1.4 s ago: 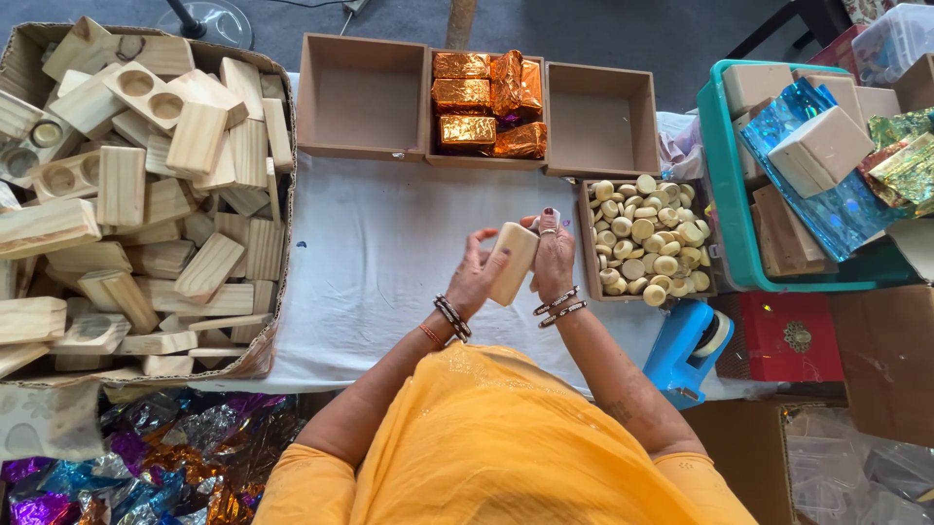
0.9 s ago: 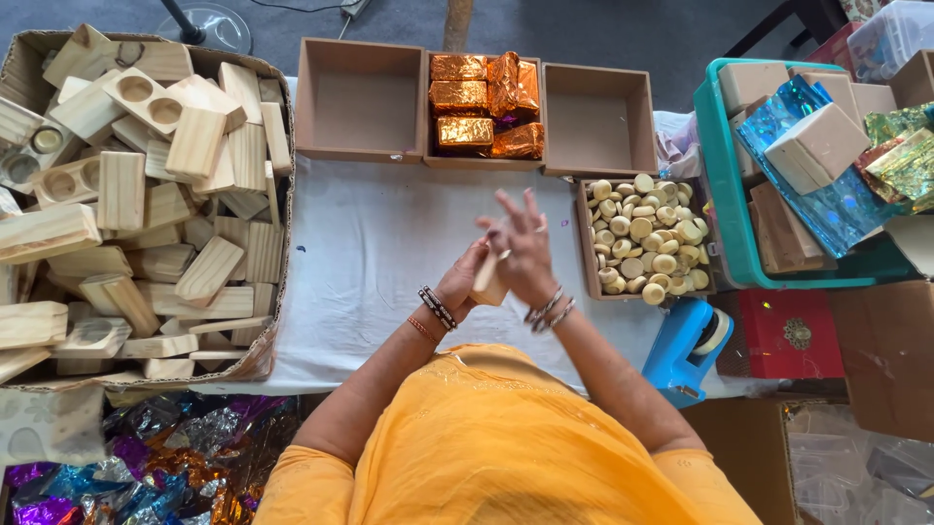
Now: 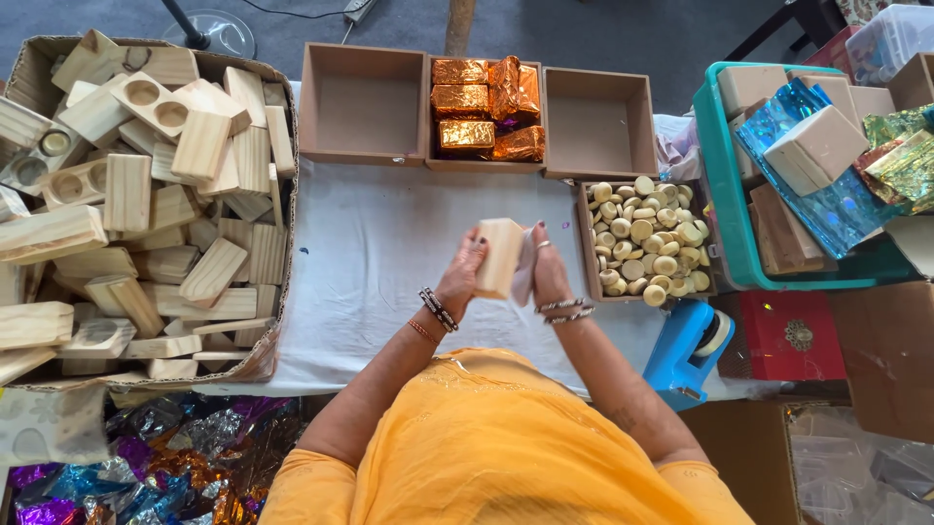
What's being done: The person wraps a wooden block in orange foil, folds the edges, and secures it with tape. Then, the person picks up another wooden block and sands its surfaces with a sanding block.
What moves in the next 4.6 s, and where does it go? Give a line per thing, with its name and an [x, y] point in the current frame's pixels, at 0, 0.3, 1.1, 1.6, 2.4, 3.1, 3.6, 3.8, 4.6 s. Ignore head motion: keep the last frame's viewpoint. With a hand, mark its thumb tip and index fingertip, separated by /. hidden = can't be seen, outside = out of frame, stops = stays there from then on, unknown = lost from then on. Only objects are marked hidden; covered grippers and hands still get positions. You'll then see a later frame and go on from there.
wooden block with swivel lid: [498, 258] [483, 242] [494, 280] [503, 280] [493, 274] [490, 275] [507, 284] [492, 283] [502, 268]
small pale piece of sandpaper: [524, 267] [516, 275] [520, 256] [523, 227] [524, 252] [520, 253] [538, 267] [529, 267] hidden
left hand: [486, 242]/[488, 227] [470, 235]/[451, 213] [482, 256]/[511, 258] [487, 251]/[514, 262] [475, 240]/[507, 244] [481, 249]/[502, 245] [493, 260]/[517, 266] [487, 256]/[514, 264] [497, 266]/[515, 247]
right hand: [541, 224]/[507, 228] [500, 252]/[497, 232] [509, 241]/[504, 220] [523, 209]/[503, 206] [534, 232]/[508, 220] [508, 246]/[503, 224] [539, 224]/[508, 232] [516, 252]/[502, 240] [464, 291]/[451, 274]

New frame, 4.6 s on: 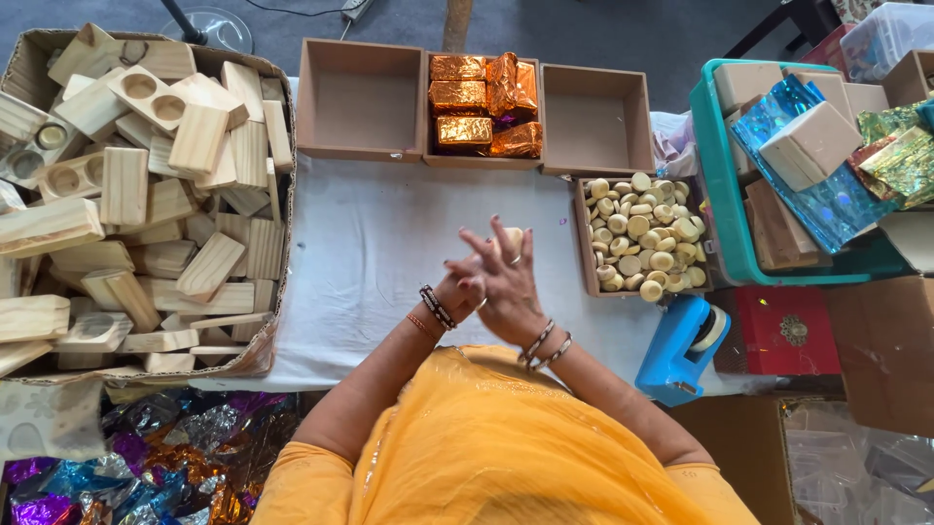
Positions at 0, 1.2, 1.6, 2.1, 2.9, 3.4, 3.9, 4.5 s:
wooden block with swivel lid: [501, 258] [478, 282] [472, 278] [472, 278] [475, 284] [463, 258] [458, 250] [459, 261]
left hand: [496, 258]/[514, 239] [485, 270]/[478, 261] [460, 314]/[435, 263] [449, 314]/[423, 262] [458, 303]/[457, 269] [447, 233]/[454, 230] [441, 228]/[462, 235] [456, 246]/[466, 248]
right hand: [463, 282]/[450, 266] [538, 331]/[547, 297] [539, 330]/[545, 295] [535, 322]/[538, 288] [505, 306]/[516, 262] [481, 278]/[481, 266] [472, 277]/[489, 241] [495, 265]/[513, 240]

